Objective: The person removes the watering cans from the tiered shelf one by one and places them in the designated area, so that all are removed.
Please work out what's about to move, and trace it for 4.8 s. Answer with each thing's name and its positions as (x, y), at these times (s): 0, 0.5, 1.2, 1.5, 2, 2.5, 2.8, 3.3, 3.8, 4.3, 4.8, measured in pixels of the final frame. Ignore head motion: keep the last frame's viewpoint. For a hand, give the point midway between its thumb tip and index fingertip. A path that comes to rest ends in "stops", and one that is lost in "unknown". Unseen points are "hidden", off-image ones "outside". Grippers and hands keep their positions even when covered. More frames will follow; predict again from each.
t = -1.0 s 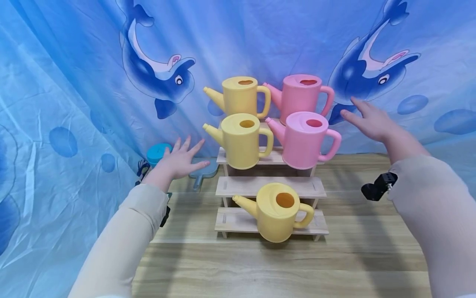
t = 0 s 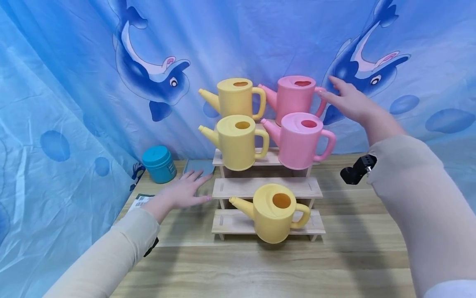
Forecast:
dark pink watering can: (295, 98) (295, 98) (295, 98) (295, 97) (294, 96) (298, 97) (306, 96) (323, 101) (345, 106) (351, 124) (345, 142)
left hand: (207, 187) (207, 204) (217, 217) stops

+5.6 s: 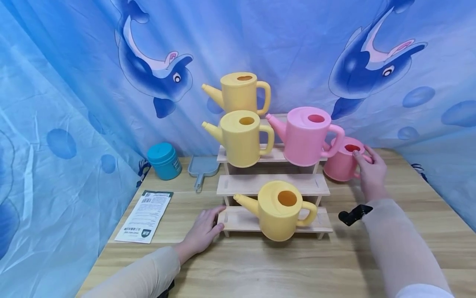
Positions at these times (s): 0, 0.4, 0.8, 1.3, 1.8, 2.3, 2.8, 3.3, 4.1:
right hand: (361, 148) (360, 152) (360, 152) (374, 127) (356, 80) (297, 59) (251, 63) (242, 68) (249, 70)

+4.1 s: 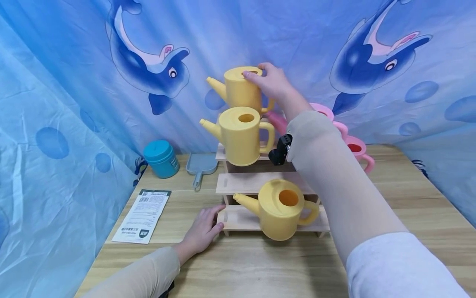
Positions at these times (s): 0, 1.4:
yellow watering can: (243, 89) (288, 88)
right hand: (248, 64) (299, 63)

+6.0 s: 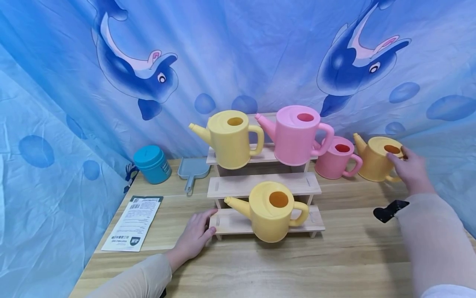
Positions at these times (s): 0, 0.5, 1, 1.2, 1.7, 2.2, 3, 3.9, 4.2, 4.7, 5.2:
light pink watering can: (296, 135) (296, 135) (296, 135) (296, 135) (296, 135) (296, 135) (295, 135) (320, 137) (332, 138) (352, 142) (364, 151)
right hand: (398, 148) (398, 147) (390, 122) (375, 113) (336, 105) (316, 107) (308, 116) (335, 119) (347, 119) (374, 121) (386, 134)

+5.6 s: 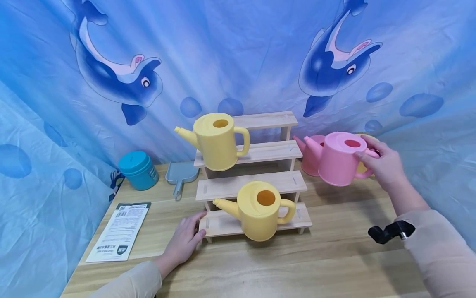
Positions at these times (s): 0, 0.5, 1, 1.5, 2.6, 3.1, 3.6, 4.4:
light pink watering can: (341, 158) (332, 170) (326, 177) (326, 178) (321, 180) stops
right hand: (358, 143) (349, 155) (341, 164) (339, 170) (322, 123) (260, 108) (223, 118) (220, 121)

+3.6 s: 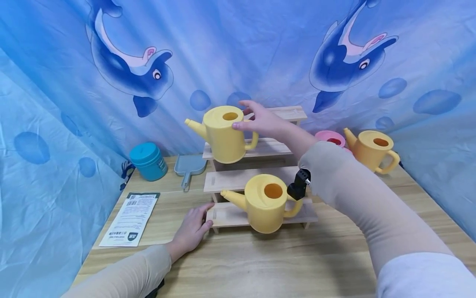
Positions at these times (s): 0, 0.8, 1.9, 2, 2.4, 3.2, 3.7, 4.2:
pale yellow watering can: (225, 134) (226, 134) (261, 133) (263, 133) (276, 133) (307, 129) (334, 128) (365, 128)
right hand: (232, 112) (230, 115) (264, 115) (267, 115) (280, 115) (317, 106) (348, 106) (385, 107)

